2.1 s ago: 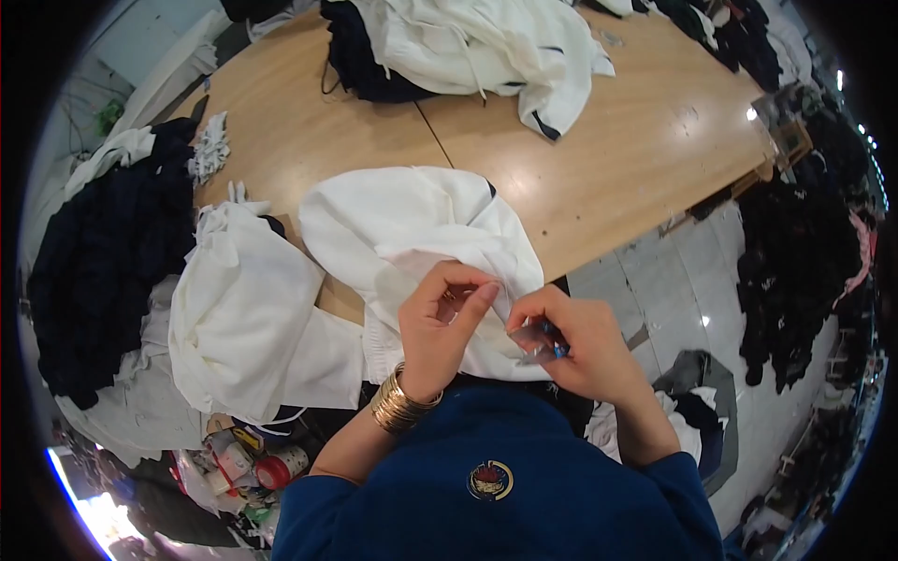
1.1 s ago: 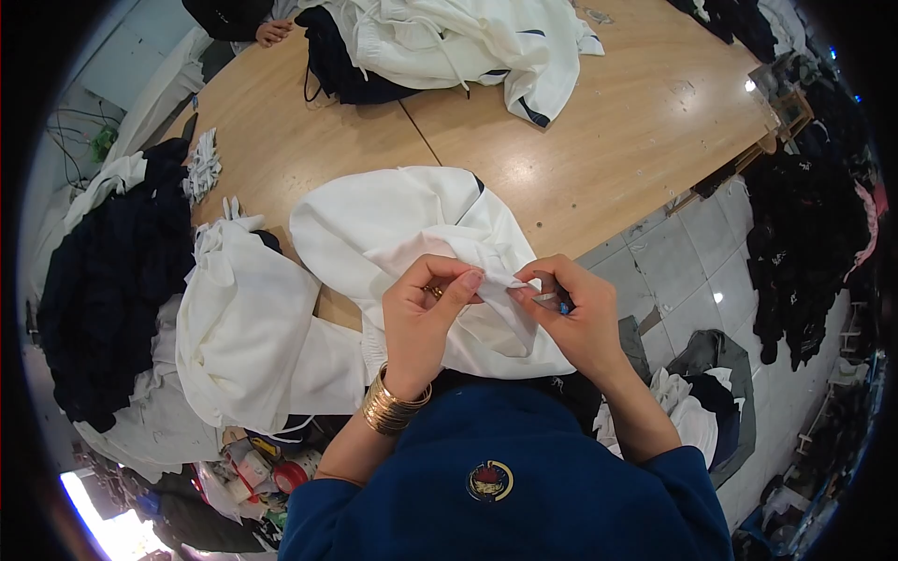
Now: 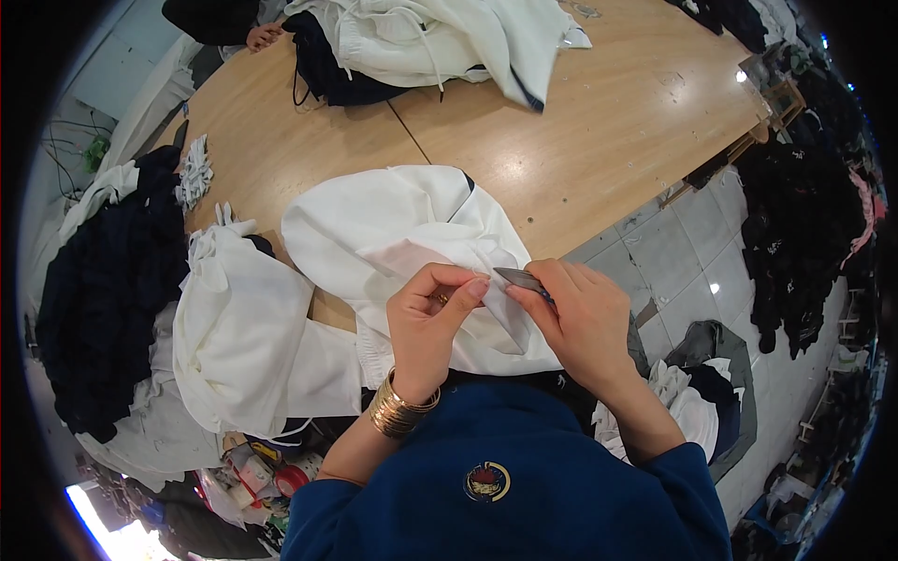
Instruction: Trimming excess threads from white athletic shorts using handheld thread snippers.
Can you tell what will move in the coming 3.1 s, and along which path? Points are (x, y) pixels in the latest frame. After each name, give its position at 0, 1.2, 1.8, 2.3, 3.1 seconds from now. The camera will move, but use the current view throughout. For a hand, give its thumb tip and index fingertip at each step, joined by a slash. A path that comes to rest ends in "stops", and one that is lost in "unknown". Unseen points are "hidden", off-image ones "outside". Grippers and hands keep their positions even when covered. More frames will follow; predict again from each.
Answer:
blue-handled thread snippers: (528, 282) (591, 215) (600, 210) (605, 245) (561, 340)
white shorts with navy stripes: (411, 254) (428, 267) (437, 265) (439, 269) (435, 262)
left hand: (479, 284)/(477, 278) (481, 317)/(473, 306) (527, 325)/(530, 317) (530, 319)/(535, 297) (520, 322)/(533, 302)
right hand: (514, 294)/(533, 279) (557, 215)/(568, 231) (573, 208)/(574, 219) (586, 220)/(583, 236) (552, 306)/(554, 318)

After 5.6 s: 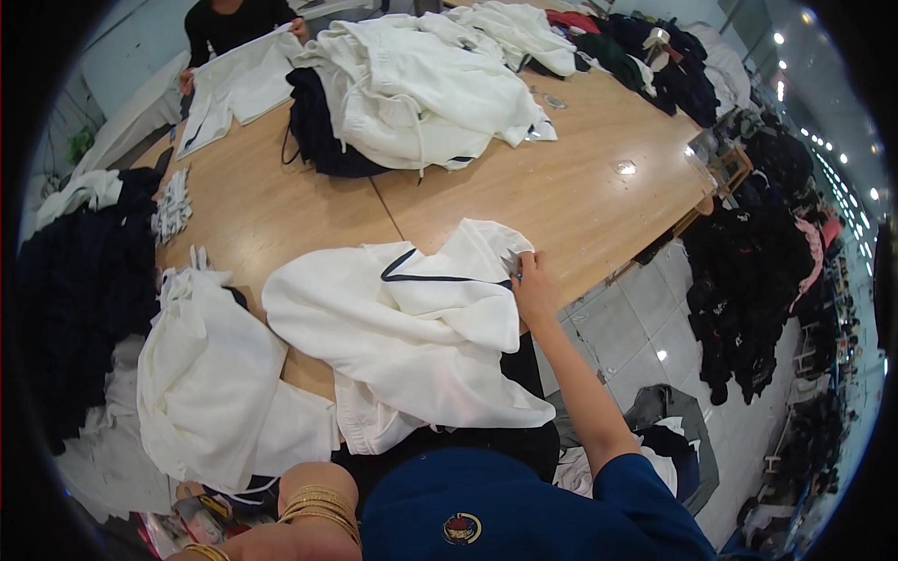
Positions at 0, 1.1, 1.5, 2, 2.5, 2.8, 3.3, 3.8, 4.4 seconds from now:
blue-handled thread snippers: (515, 266) (501, 261) (500, 262) (498, 260) (493, 266) (561, 277) (541, 268) (443, 358) (480, 237)
white shorts with navy stripes: (407, 330) (419, 326) (420, 326) (416, 326) (400, 334) (410, 338) (405, 341) (409, 319) (442, 310)
right hand: (514, 275)/(522, 261) (501, 274)/(513, 260) (498, 274)/(511, 260) (499, 274)/(512, 259) (498, 274)/(505, 261) (541, 273)/(544, 268) (524, 269)/(532, 260) (434, 357)/(436, 341) (438, 247)/(442, 213)

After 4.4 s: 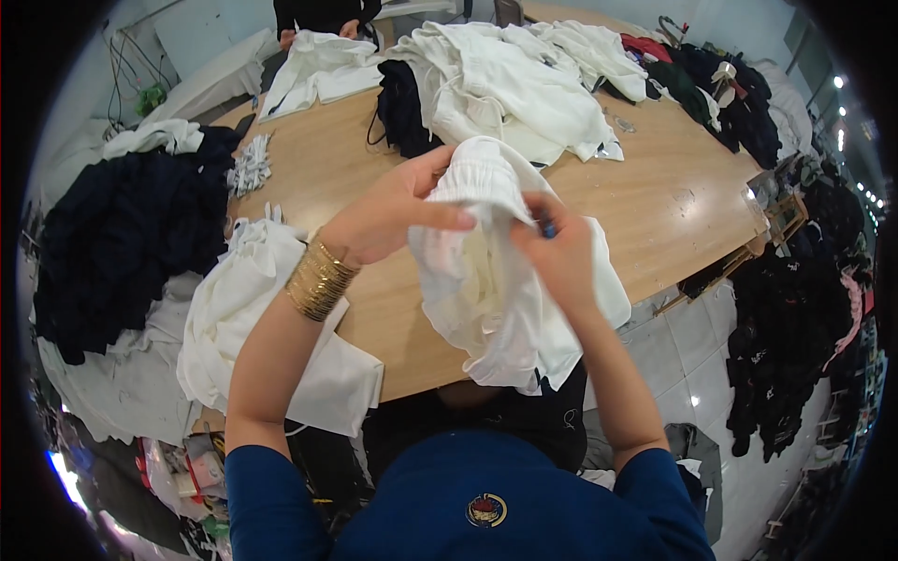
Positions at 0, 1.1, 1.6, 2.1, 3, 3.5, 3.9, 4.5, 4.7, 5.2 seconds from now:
blue-handled thread snippers: (546, 226) (757, 79) (798, 57) (618, 256) (639, 257) (639, 259) (622, 219) (613, 262) (618, 318) (599, 354)
white shorts with navy stripes: (505, 280) (515, 176) (490, 110) (466, 255) (469, 255) (466, 257) (467, 242) (452, 238) (457, 270) (455, 272)
left hand: (473, 184)/(489, 159) (332, 39)/(326, 64) (251, 39)/(243, 34) (394, 274)/(382, 286) (376, 272)/(368, 280) (379, 266)/(369, 275) (378, 221)/(366, 231) (368, 268)/(361, 257) (371, 343)/(385, 324) (388, 390)/(389, 356)
right hand: (509, 228)/(516, 201) (742, 103)/(739, 98) (773, 71)/(769, 49) (591, 254)/(608, 261) (605, 249)/(632, 261) (602, 251)/(627, 259) (585, 210)/(605, 219) (600, 271)/(613, 249) (600, 326)/(605, 304) (588, 357)/(591, 325)

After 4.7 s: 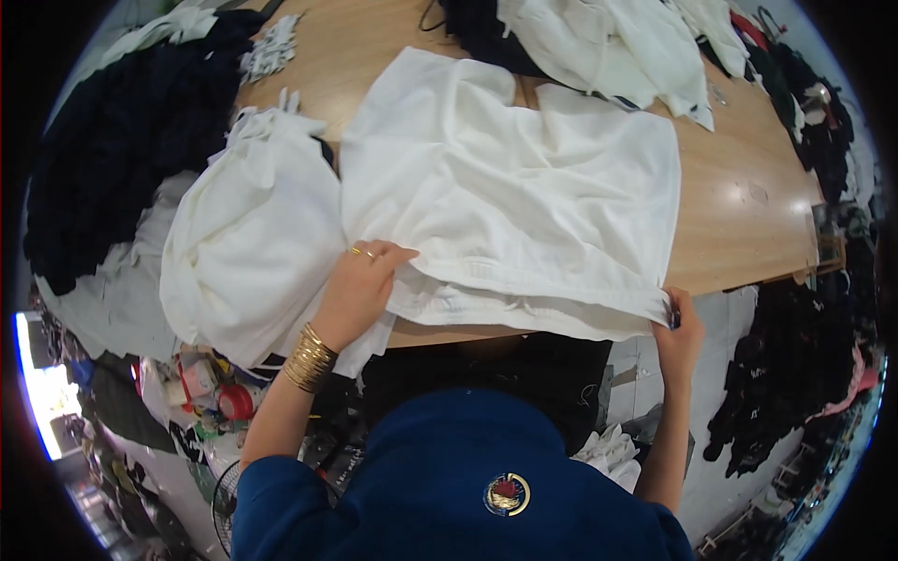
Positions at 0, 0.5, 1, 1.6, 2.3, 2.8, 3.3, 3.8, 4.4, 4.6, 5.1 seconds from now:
blue-handled thread snippers: (673, 313) (641, 343) (768, 370) (765, 328) (758, 285) (581, 9) outside (861, 303) (819, 337) (809, 344) (791, 355)
white shorts with navy stripes: (512, 203) (509, 206) (640, 287) (694, 560) hidden hidden hidden hidden hidden hidden hidden
white shorts with navy stripes: (610, 42) (610, 42) (610, 42) (610, 42) (610, 42) (612, 8) outside (649, 294) (566, 315) (570, 305) (571, 308)
left hand: (389, 275)/(410, 254) (400, 332)/(409, 295) (534, 320)/(560, 281) (521, 248)/(543, 229) (466, 174)/(465, 144) (479, 172)/(474, 143) (484, 169)/(476, 139) (537, 235)/(550, 198) (419, 189)/(430, 209) (420, 154)/(440, 191) (410, 157)/(434, 199)
right hand: (652, 313)/(665, 292) (629, 342)/(643, 309) (746, 375)/(751, 346) outside (758, 281)/(756, 275) (583, 14)/(588, 1) outside (807, 310)/(811, 262) (755, 325)/(741, 307) (764, 325)/(748, 306) (779, 345)/(768, 324)

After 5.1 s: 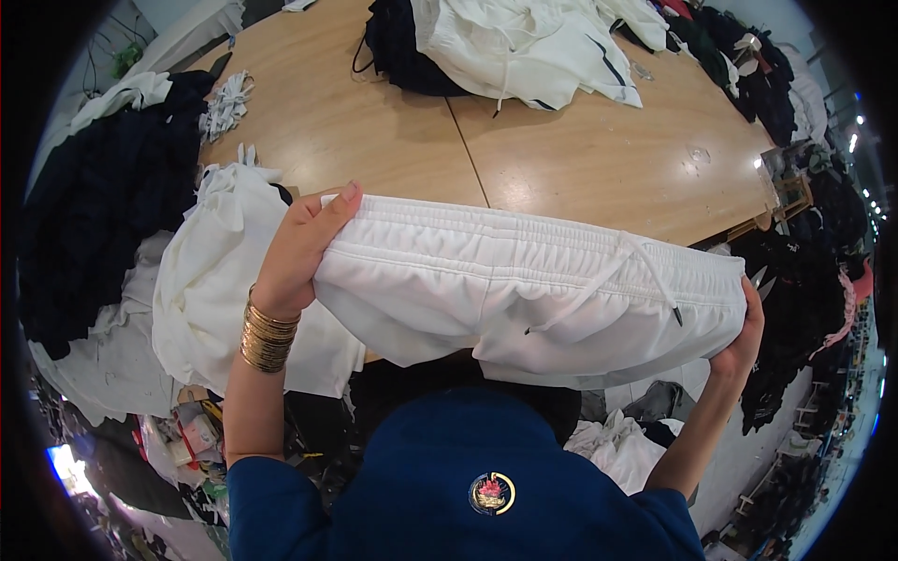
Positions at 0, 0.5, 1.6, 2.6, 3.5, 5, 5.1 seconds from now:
blue-handled thread snippers: (758, 288) (766, 292) (689, 259) (647, 258) (625, 256) (603, 324) (600, 323)
left hand: (348, 182)/(375, 214) (341, 190)/(367, 220) (432, 191)/(439, 171) (592, 249)/(586, 246) (608, 242)/(599, 243) (587, 299)/(582, 296) (587, 299)/(582, 296)
right hand: (743, 281)/(726, 265) (750, 290)/(735, 270) (664, 240)/(655, 252) (632, 244)/(640, 250) (627, 266)/(645, 264) (595, 325)/(604, 323) (593, 324)/(599, 323)

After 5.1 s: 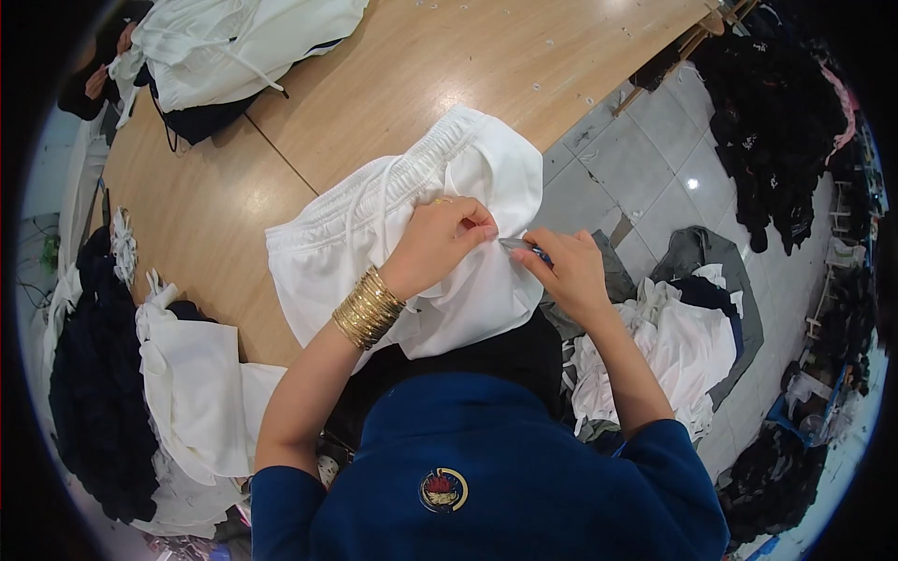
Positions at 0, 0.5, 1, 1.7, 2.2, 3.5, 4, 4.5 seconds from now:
blue-handled thread snippers: (529, 248) (525, 245) (597, 229) (315, 203) hidden (415, 221) (352, 203) (351, 210)
white shorts with navy stripes: (418, 245) (415, 246) (409, 260) (408, 272) (141, 282) (311, 221) (301, 231) (307, 227)
left hand: (491, 232)/(487, 229) (491, 228)/(487, 223) (292, 288)/(284, 274) (359, 323)/(342, 289) (110, 347)/(85, 345) (314, 224)/(308, 222) stops
right hand: (517, 257)/(531, 246) (513, 255)/(526, 244) (583, 227)/(591, 223) (304, 232)/(304, 220) unknown

